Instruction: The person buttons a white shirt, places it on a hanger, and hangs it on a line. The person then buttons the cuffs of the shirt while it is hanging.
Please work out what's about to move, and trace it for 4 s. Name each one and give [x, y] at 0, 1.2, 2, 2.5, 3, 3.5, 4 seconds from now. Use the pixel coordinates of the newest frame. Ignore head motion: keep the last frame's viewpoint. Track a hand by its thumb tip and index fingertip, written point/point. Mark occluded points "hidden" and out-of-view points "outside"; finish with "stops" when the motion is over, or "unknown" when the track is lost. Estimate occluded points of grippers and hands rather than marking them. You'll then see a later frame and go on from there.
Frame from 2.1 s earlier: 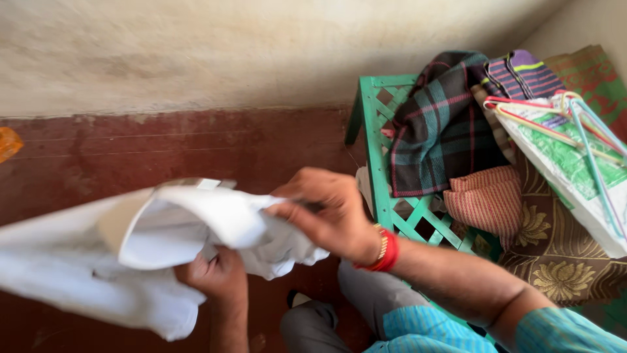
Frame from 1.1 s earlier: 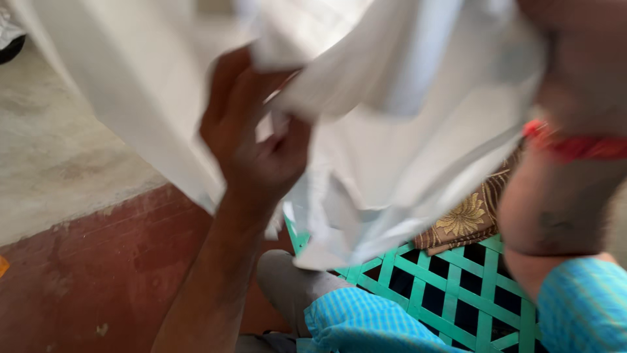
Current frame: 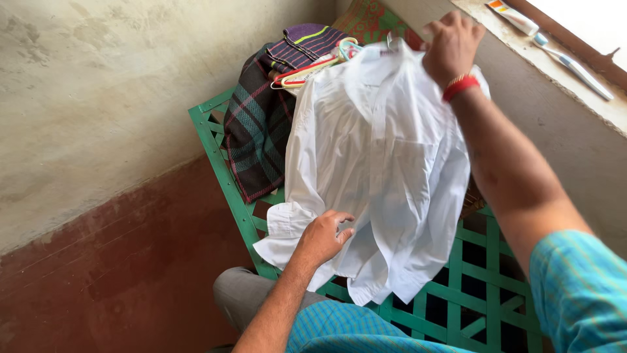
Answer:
white long-sleeved shirt: [377, 162] [389, 156] [393, 152] [391, 151] [389, 149] [386, 154] [384, 147]
left hand: [353, 233]/[351, 220] [347, 247]/[355, 245] [360, 224]/[356, 219] [349, 253]/[345, 249] [355, 250]/[352, 247] [349, 250]/[350, 247] [352, 240]/[349, 241]
right hand: [428, 41]/[427, 28] [362, 240]/[359, 218] [371, 228]/[375, 219] [386, 248]/[396, 238] [383, 249]/[383, 250] [369, 244]/[366, 240] [361, 241]/[361, 241]

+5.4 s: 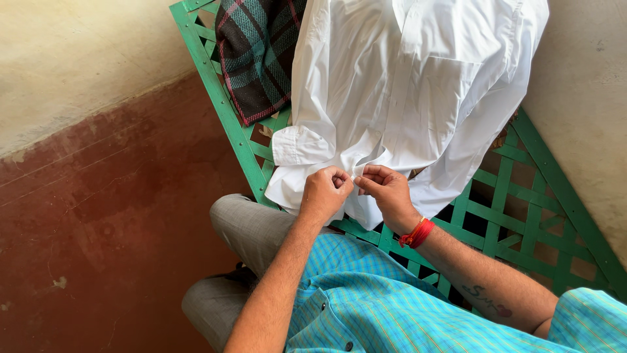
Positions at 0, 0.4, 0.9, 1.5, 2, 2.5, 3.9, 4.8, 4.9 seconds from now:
right hand: [359, 179]/[358, 172] [362, 181]/[360, 174] [368, 173]/[360, 174] [362, 177]/[356, 178] [359, 181]/[354, 181] stops

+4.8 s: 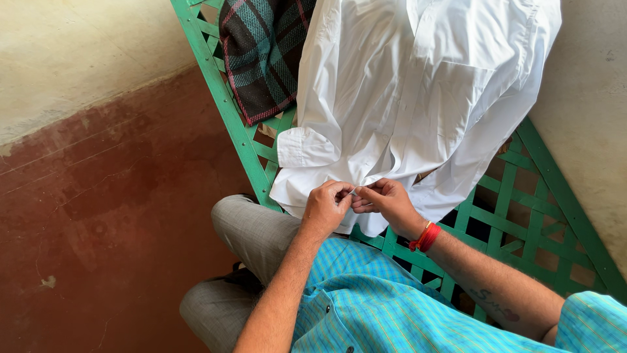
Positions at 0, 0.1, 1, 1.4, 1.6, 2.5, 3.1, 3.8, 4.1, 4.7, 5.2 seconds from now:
left hand: [350, 197]/[350, 189] [351, 194]/[350, 188] [351, 180]/[349, 177] [343, 171]/[341, 175] [344, 173]/[344, 178] [345, 182]/[343, 175] [362, 191]/[354, 189] [360, 195]/[357, 189] [361, 194]/[357, 185] [354, 183]/[351, 173] [351, 178]/[345, 175]
right hand: [361, 189]/[358, 192] [361, 186]/[358, 190] [357, 168]/[357, 180] [352, 173]/[346, 176] [354, 174]/[347, 177] [351, 205]/[342, 204] [343, 213]/[344, 214] [344, 220]/[354, 223] [343, 218]/[353, 221] [342, 203]/[341, 198] [335, 219]/[340, 201]

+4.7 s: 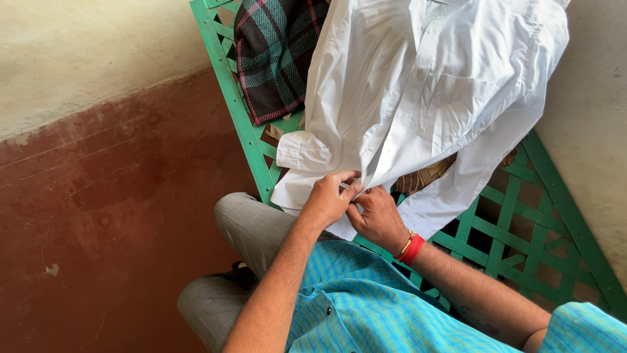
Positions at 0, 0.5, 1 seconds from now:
right hand: [347, 205]/[347, 200] [340, 220]/[345, 203] [356, 203]/[350, 183]

